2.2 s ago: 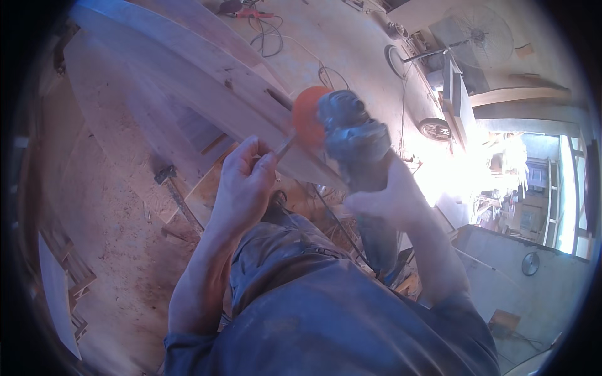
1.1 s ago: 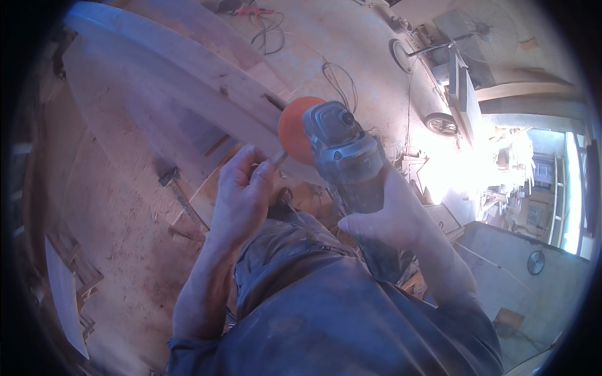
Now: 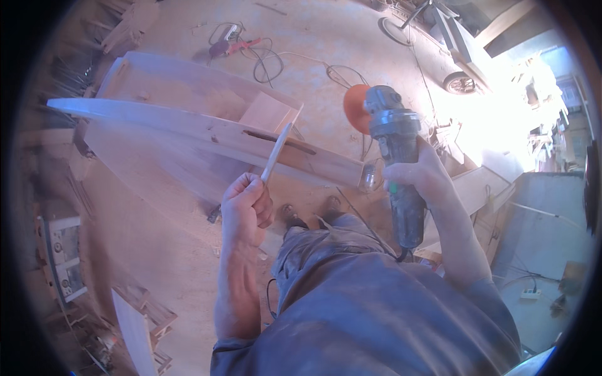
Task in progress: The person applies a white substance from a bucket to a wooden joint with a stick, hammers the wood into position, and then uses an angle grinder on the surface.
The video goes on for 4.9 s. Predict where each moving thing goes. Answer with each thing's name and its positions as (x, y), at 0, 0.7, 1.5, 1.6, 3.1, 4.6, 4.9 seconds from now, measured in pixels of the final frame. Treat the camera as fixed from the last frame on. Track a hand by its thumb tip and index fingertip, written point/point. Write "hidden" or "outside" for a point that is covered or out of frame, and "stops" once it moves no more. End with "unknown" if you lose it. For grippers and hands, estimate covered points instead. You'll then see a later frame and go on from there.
angle grinder with orange disc: (397, 155) (414, 179) (452, 208) (452, 211) (440, 233) (424, 224) (424, 224)
thin wooden stick: (277, 151) (439, 185) (434, 192) (430, 194) (419, 227) (415, 343) (430, 326)
left hand: (257, 176)/(258, 186) (406, 196)/(412, 185) (426, 208)/(422, 198) (423, 210)/(417, 201) (407, 235)/(406, 230) (409, 344)/(403, 347) (438, 312)/(436, 310)
right hand: (388, 171)/(388, 142) (408, 191)/(402, 180) (446, 211)/(454, 207) (444, 214)/(454, 212) (420, 228)/(434, 241) (413, 344)/(413, 342) (427, 328)/(424, 327)

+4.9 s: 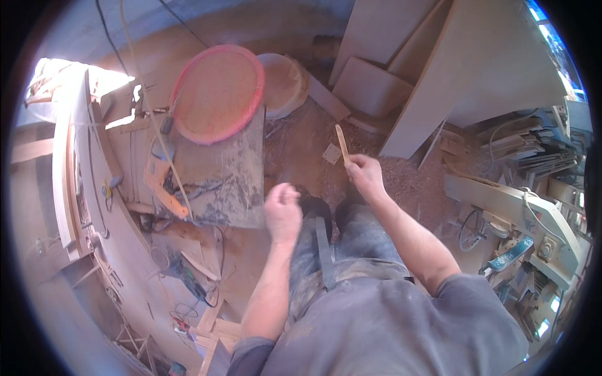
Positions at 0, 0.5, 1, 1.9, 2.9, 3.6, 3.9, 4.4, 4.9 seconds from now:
thin wooden stick: (343, 149) hidden hidden (291, 86) (303, 100) outside outside outside outside
left hand: (290, 190)/(290, 188) (244, 146)/(230, 147) (249, 150)/(234, 156) (251, 142)/(237, 148) (315, 252)/(310, 250) (346, 326)/(345, 325) (332, 344)/(332, 343) outside outside
right hand: (347, 163)/(346, 163) (293, 86)/(294, 86) (273, 95)/(272, 96) (299, 85)/(301, 85) (338, 106)/(326, 107) outside outside outside outside

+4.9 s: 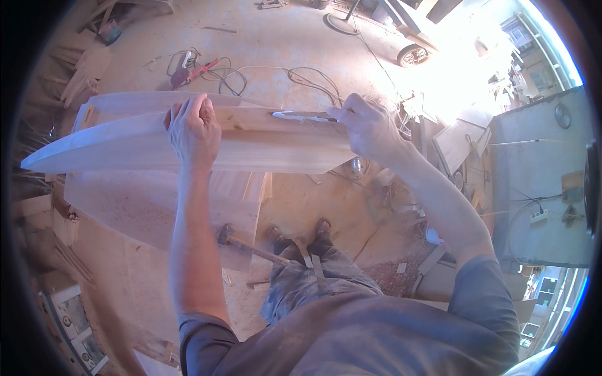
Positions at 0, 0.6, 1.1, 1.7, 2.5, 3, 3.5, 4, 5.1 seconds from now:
thin wooden stick: (306, 116) (298, 114) (310, 117) (342, 123) (362, 126) (361, 116) (350, 121) (299, 112) (312, 100)
left hand: (208, 101)/(204, 96) (208, 102)/(206, 99) (206, 103)/(205, 98) (202, 103)/(200, 98) (204, 103)/(202, 99) (207, 101)/(206, 97) (196, 108)/(194, 104) (201, 106)/(197, 104) (206, 105)/(202, 100)
right hand: (347, 125)/(332, 112) (343, 125)/(326, 113) (355, 128)/(340, 115) (385, 142)/(373, 128) (395, 148)/(385, 132) (388, 124)/(380, 117) (380, 119)/(372, 117) (332, 104)/(321, 103) (304, 70)/(293, 79)

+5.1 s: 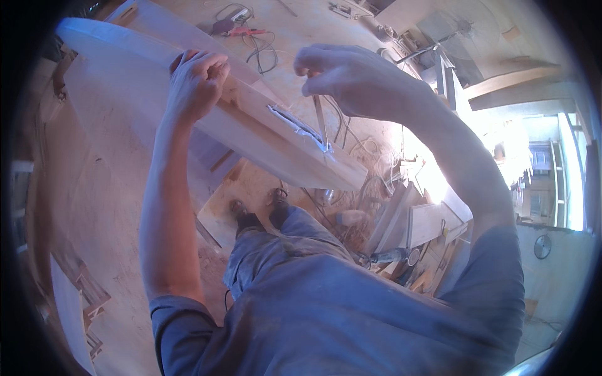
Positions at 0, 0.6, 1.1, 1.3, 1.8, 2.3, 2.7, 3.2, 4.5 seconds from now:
thin wooden stick: (320, 118) (308, 121) (309, 132) (264, 143) (220, 157) (204, 163) (204, 163) (204, 163) hidden
hammer with wooden handle: (207, 233) hidden hidden hidden (197, 214) (179, 217) (179, 215) (180, 210) (284, 48)
left hand: (223, 65)/(222, 58) (219, 65)/(214, 56) (218, 63)/(214, 53) (149, 121)/(142, 114) (214, 234)/(208, 235) (200, 236)/(200, 238) (207, 222)/(207, 224) (253, 238)/(250, 236) (279, 115)/(272, 116)
right hand: (329, 85)/(313, 88) (294, 81)/(284, 89) (293, 113)/(264, 113) (300, 94)/(264, 63) (393, 186)/(390, 182) (361, 240)/(357, 230) (378, 232)/(373, 225) (357, 151)/(346, 133) (300, 61)/(285, 58)

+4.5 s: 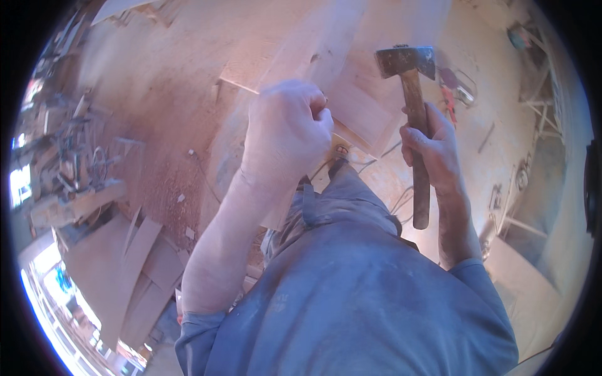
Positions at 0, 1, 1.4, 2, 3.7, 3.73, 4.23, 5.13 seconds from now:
hammer with wooden handle: (414, 108) (413, 74) (414, 65) (392, 81) (357, 106) (352, 106) (352, 104) (367, 92)
left hand: (320, 112)/(317, 105) (337, 119)/(330, 103) (340, 112)/(330, 98) (318, 128)/(320, 112) (303, 131)/(280, 127) (304, 131)/(279, 125) (301, 128)/(273, 120) (291, 143)/(269, 125)
right hand: (402, 129)/(403, 114) (421, 99)/(408, 79) (422, 89)/(408, 76) (397, 109)/(391, 93) (380, 123)/(373, 105) (380, 122)/(373, 105) (377, 121)/(368, 98) (376, 121)/(377, 98)

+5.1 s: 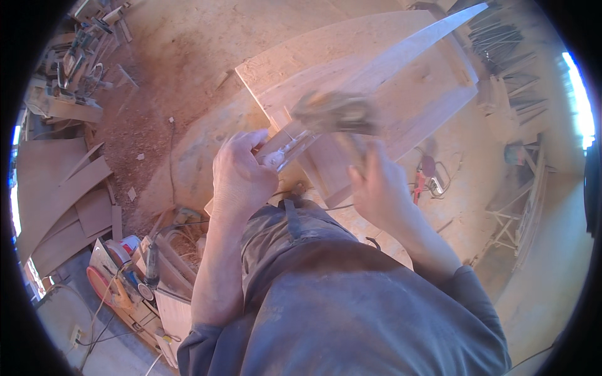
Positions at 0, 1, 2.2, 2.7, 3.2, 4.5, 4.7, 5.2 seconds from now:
hammer with wooden handle: (354, 146) (335, 146) (375, 142) (378, 168) (379, 164) (369, 150) (375, 150) (360, 193)
left hand: (270, 156)/(260, 132) (272, 158)/(259, 123) (252, 200)/(235, 176) (280, 147)/(256, 142) (241, 189)/(234, 168) (221, 211)/(216, 174) (219, 217)/(213, 181) (209, 216)/(207, 197)
right hand: (349, 172)/(359, 154) (347, 171)/(355, 154) (365, 167)/(376, 152) (368, 194)/(376, 180) (370, 190)/(377, 173) (360, 175)/(371, 161) (365, 174)/(375, 161) (349, 185)/(352, 187)

